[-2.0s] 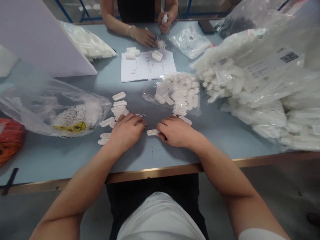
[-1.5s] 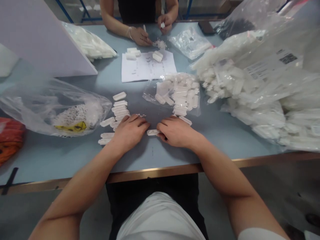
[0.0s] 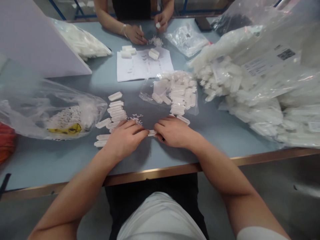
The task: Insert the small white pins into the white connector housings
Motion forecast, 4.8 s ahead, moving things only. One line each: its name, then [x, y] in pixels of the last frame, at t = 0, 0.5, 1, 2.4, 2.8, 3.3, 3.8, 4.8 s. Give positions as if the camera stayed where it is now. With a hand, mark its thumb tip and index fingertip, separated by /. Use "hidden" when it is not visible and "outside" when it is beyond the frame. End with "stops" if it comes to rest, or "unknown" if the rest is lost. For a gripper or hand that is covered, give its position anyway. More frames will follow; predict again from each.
black pen-like tool: [162, 138] [164, 139] [163, 128] [159, 132] stops
left hand: [144, 134]/[147, 133] [146, 136]/[147, 129] [149, 137]/[147, 133] stops
right hand: [157, 133]/[159, 132] [158, 133]/[159, 132] [162, 119]/[155, 126] [152, 134]/[153, 135] [152, 133]/[153, 134] [151, 134]/[153, 135] stops

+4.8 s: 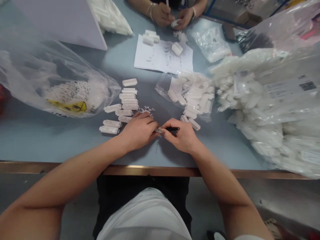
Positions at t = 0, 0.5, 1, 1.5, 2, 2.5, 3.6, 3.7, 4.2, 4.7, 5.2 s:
black pen-like tool: [171, 129] [173, 129] [175, 128] [173, 129] [175, 128] stops
right hand: [162, 130]/[162, 132] [163, 130]/[163, 131] [166, 129]/[166, 130] [164, 129]/[164, 131] [165, 128]/[165, 130] stops

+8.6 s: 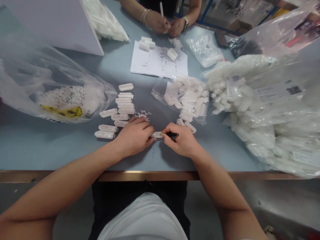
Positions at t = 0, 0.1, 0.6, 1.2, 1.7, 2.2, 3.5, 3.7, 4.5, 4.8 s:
black pen-like tool: [171, 135] [171, 134] [173, 134] [169, 136] [176, 133] [174, 134] [175, 134] [174, 133] [177, 132] [177, 133]

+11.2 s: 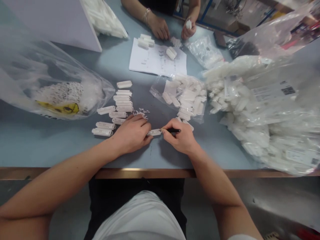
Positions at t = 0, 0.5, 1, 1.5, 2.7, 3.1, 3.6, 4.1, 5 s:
white connector housing: [154, 133] [154, 133] [154, 133] [143, 112] hidden hidden hidden hidden hidden
black pen-like tool: [173, 131] [170, 131] [180, 127] [180, 131] [181, 131] [197, 127] [182, 126] [174, 131] [169, 136]
white connector housing: hidden hidden hidden hidden hidden [182, 126] [178, 123] [167, 128] [160, 131]
left hand: [151, 135]/[147, 132] [152, 135]/[147, 132] [151, 135]/[146, 132] [138, 116]/[133, 111] [81, 94]/[72, 88] [80, 93]/[76, 89] [85, 93]/[76, 90] [83, 94]/[77, 90] [73, 86]/[71, 87]
right hand: [163, 131]/[164, 133] [162, 131]/[162, 134] [168, 126]/[169, 129] [171, 127]/[170, 129] [173, 126]/[172, 128] [188, 119]/[188, 125] [178, 130]/[181, 124] [175, 130]/[172, 128] [174, 135]/[157, 131]

